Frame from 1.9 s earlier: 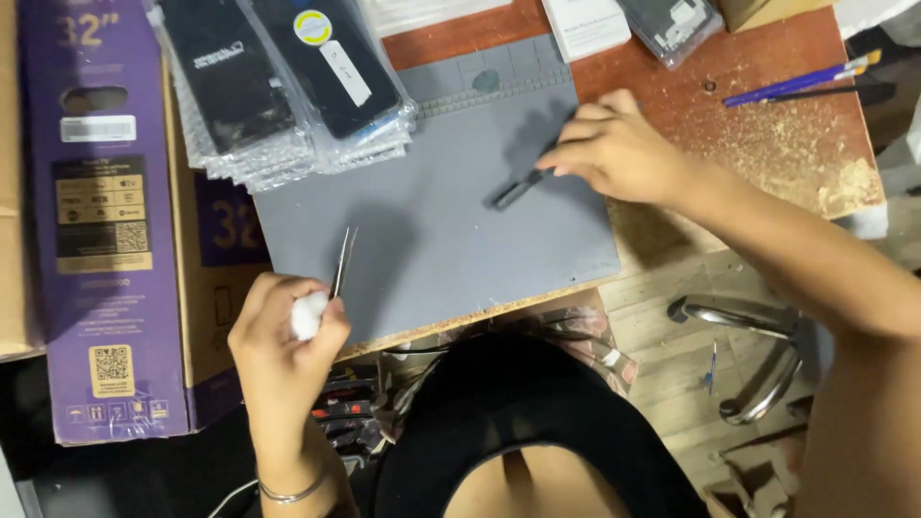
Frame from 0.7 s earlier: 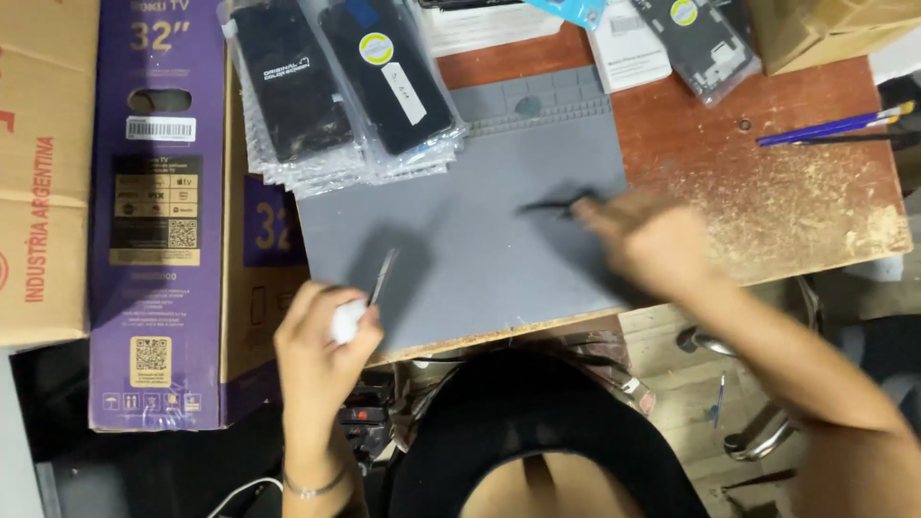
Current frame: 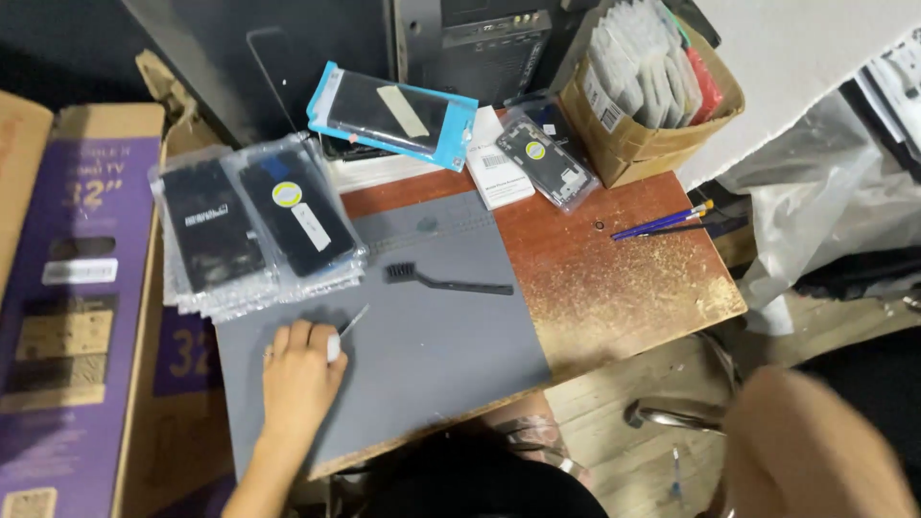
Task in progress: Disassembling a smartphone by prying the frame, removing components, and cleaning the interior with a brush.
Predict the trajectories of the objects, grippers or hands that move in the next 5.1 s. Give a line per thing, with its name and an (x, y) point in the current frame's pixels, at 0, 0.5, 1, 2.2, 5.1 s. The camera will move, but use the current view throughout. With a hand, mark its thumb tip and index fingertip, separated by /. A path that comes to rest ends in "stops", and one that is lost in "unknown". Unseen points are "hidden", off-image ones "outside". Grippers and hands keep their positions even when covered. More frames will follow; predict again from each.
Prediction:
metal tweezers: (345, 328) (325, 355) stops
smartphone frame: (545, 161) (545, 161) (545, 161) (490, 294) (394, 278)
clear plastic sleeve with yellow sticker: (548, 164) (548, 164) (548, 164) (482, 299) (532, 283)
left hand: (336, 352)/(326, 338) (489, 293)/(478, 270) (588, 202)/(570, 189) (405, 309)/(436, 303) (227, 263)/(255, 244)

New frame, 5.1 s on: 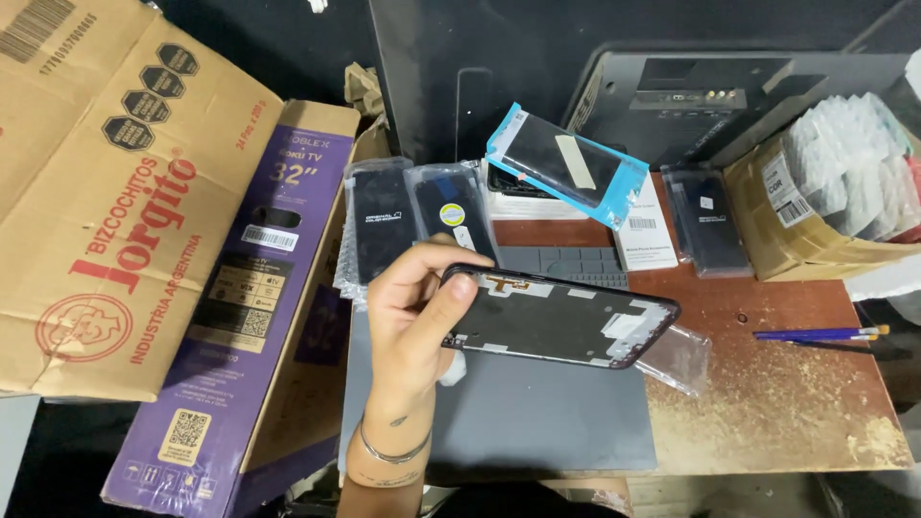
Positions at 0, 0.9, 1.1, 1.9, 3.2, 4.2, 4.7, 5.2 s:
smartphone frame: (555, 318) (533, 324) (532, 317) (577, 350) (589, 324) (562, 374) (560, 381) (561, 364)
left hand: (467, 279)/(483, 266) (439, 287)/(456, 269) (438, 279)/(455, 262) (489, 294)/(506, 283) (579, 388)/(600, 349) (516, 352)/(521, 375) (519, 351)/(540, 365) (510, 381)/(536, 227)

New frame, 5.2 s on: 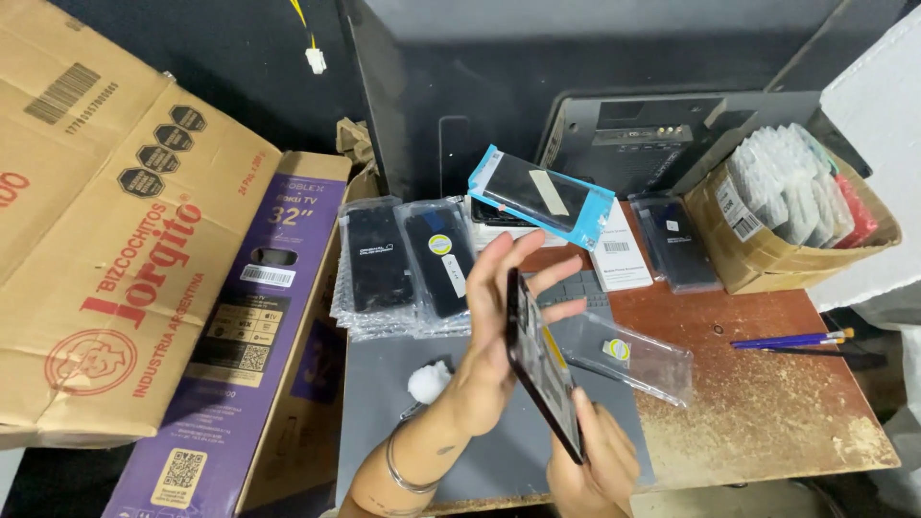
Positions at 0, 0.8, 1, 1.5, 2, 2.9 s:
black cleaning brush: hidden hidden (552, 362) (534, 350) (550, 370) (511, 345)
smartphone frame: (544, 363) (527, 331) (455, 305) (387, 301) (414, 305) (381, 321)
left hand: (495, 359)/(511, 237) (463, 278)/(567, 252) (377, 279)/(475, 224) (292, 288)/(387, 212) (335, 323)/(432, 217) (300, 376)/(376, 241)
right hand: (562, 404)/(578, 394) (539, 430)/(553, 411) (553, 391)/(552, 380) (541, 362)/(539, 354) (552, 376)/(529, 370) (488, 373)/(497, 362)

